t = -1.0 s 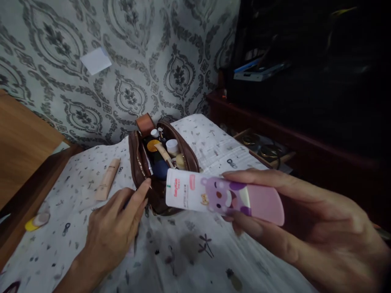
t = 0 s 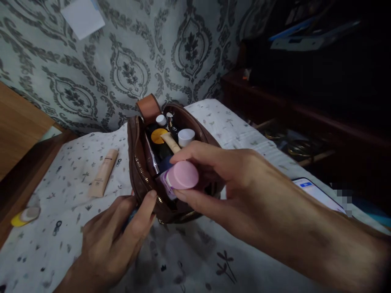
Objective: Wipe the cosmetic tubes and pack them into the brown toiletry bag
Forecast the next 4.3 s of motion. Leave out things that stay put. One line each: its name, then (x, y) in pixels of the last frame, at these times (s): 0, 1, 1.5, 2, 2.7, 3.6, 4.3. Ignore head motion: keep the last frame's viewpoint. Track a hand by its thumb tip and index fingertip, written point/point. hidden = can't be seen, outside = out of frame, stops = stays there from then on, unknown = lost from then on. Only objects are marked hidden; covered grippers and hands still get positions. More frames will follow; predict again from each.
pink cartoon bear tube: (176, 178) (152, 171) (153, 172) (153, 174) hidden hidden hidden
blue cleaning cloth: (130, 218) hidden hidden (120, 232) (107, 235) (31, 235) hidden
small jar with yellow lid: (25, 216) (25, 216) (25, 216) (25, 216) (25, 216) hidden (54, 217)
left hand: (143, 209)/(157, 190) (145, 213)/(155, 193) (145, 214)/(152, 192) (132, 221)/(129, 192) (116, 232)/(116, 208) (24, 215)/(23, 215) (42, 220)/(53, 206)
right hand: (175, 181)/(175, 189) (159, 177)/(156, 180) (157, 188)/(154, 192) (164, 166)/(156, 178) (127, 257)/(123, 243) (125, 240)/(118, 221) (124, 244)/(119, 226)

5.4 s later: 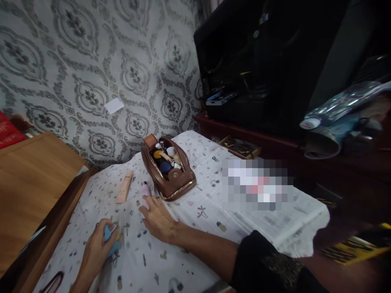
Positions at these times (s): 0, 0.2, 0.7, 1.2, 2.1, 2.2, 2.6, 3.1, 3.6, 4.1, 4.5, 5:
blue cleaning cloth: (111, 240) (123, 235) (133, 245) (132, 238) (132, 241) (131, 241) (128, 233) (133, 235) (128, 234) (141, 224) (132, 228) (139, 217)
small jar with yellow lid: (115, 230) (127, 228) (132, 228) (138, 228) (140, 236) (139, 235) (137, 229) (141, 233) (140, 234) (147, 215) (142, 223) (144, 208)
left hand: (119, 226)/(113, 227) (126, 225)/(123, 224) (136, 229)/(136, 226) (135, 218)/(133, 214) (132, 207)/(135, 211) (131, 207)/(134, 210) (122, 207)/(131, 207) (124, 209)/(133, 211) (118, 208)/(128, 211) (136, 212)/(137, 205) (128, 206)/(132, 207) (136, 209)/(133, 199)
right hand: (143, 218)/(141, 211) (139, 225)/(138, 216) (134, 250)/(135, 229) (134, 250)/(135, 223) (140, 248)/(128, 220) (140, 248)/(127, 219) (137, 243)/(129, 215) (139, 247)/(132, 228) (140, 246)/(132, 230) (146, 230)/(135, 208) (136, 240)/(130, 216) (133, 214)/(142, 209)

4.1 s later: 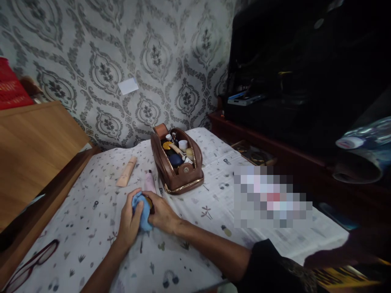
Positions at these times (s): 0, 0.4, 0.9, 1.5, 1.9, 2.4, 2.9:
blue cleaning cloth: (142, 211) (133, 213) (141, 204) (130, 216) (132, 214) (138, 211) (136, 209)
small jar with yellow lid: (148, 203) (143, 210) (148, 196) (141, 209) (142, 199) (143, 206) (142, 204)
left hand: (140, 198)/(140, 191) (132, 191)/(134, 193) (140, 196)/(137, 185) (134, 192)/(133, 201) (128, 191)/(136, 190) (136, 192)/(140, 195) (131, 192)/(137, 191)
right hand: (145, 218)/(137, 194) (136, 225)/(132, 201) (138, 201)/(145, 196) (133, 222)/(140, 208) (141, 200)/(142, 199) (136, 206)/(139, 209) (136, 208)/(141, 202)

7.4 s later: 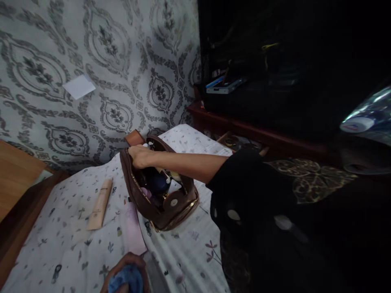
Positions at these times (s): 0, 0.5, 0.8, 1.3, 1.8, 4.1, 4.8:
blue cleaning cloth: hidden hidden hidden outside (90, 245) (98, 253) (83, 279)
pale pink tube with silver cap: (133, 229) (133, 229) (133, 229) (133, 229) (128, 227) (133, 252) (131, 238)
right hand: (136, 167)/(130, 162) (130, 156)/(135, 153) (131, 158)/(132, 155) (118, 156)/(115, 163) (127, 265)/(122, 260) (118, 267)/(122, 256) (122, 268)/(120, 243)

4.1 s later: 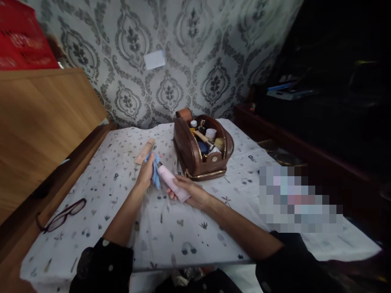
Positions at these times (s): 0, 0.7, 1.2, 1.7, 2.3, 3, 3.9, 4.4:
blue cleaning cloth: (155, 171) (144, 179) (144, 183) (146, 182) (147, 182) (144, 183) (143, 181) (142, 179)
left hand: (155, 151)/(161, 158) (151, 165)/(149, 175) (153, 177)/(158, 167) (153, 167)/(156, 173) (155, 172)/(155, 176) (154, 173)/(156, 173) (151, 168)/(154, 169) (150, 169)/(152, 169)
right hand: (171, 179)/(168, 179) (166, 185)/(165, 174) (169, 186)/(170, 177) (171, 188)/(170, 177) (170, 187)/(170, 179) (171, 183)/(171, 176) (171, 186)/(168, 177) (168, 182)/(165, 184)

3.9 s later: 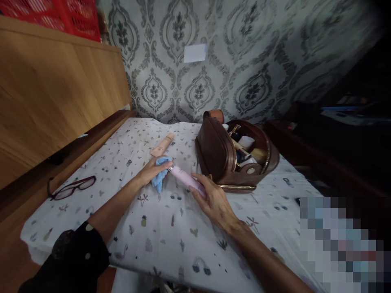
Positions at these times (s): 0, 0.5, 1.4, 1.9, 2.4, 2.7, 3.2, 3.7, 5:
blue cleaning cloth: (160, 174) (160, 172) (181, 176) (179, 180) (184, 184) (161, 189) (147, 176) (157, 163) (161, 178)
pale pink tube with silver cap: (186, 179) (186, 186) (184, 191) (176, 187) (193, 181) (179, 186) (178, 177) (181, 172) (182, 178)
left hand: (173, 162)/(173, 164) (173, 162)/(172, 163) (195, 181)/(190, 178) (187, 191)/(188, 175) (191, 183)/(190, 184) (173, 192)/(169, 191) (159, 178)/(158, 176) (164, 160)/(164, 152) (164, 173)/(167, 167)
right hand: (191, 187)/(189, 177) (192, 182)/(184, 184) (186, 187)/(185, 190) (194, 179)/(191, 173) (194, 182)/(191, 178) (195, 181)/(192, 175) (198, 180)/(198, 174) (198, 178)/(198, 176) (190, 184)/(193, 176)

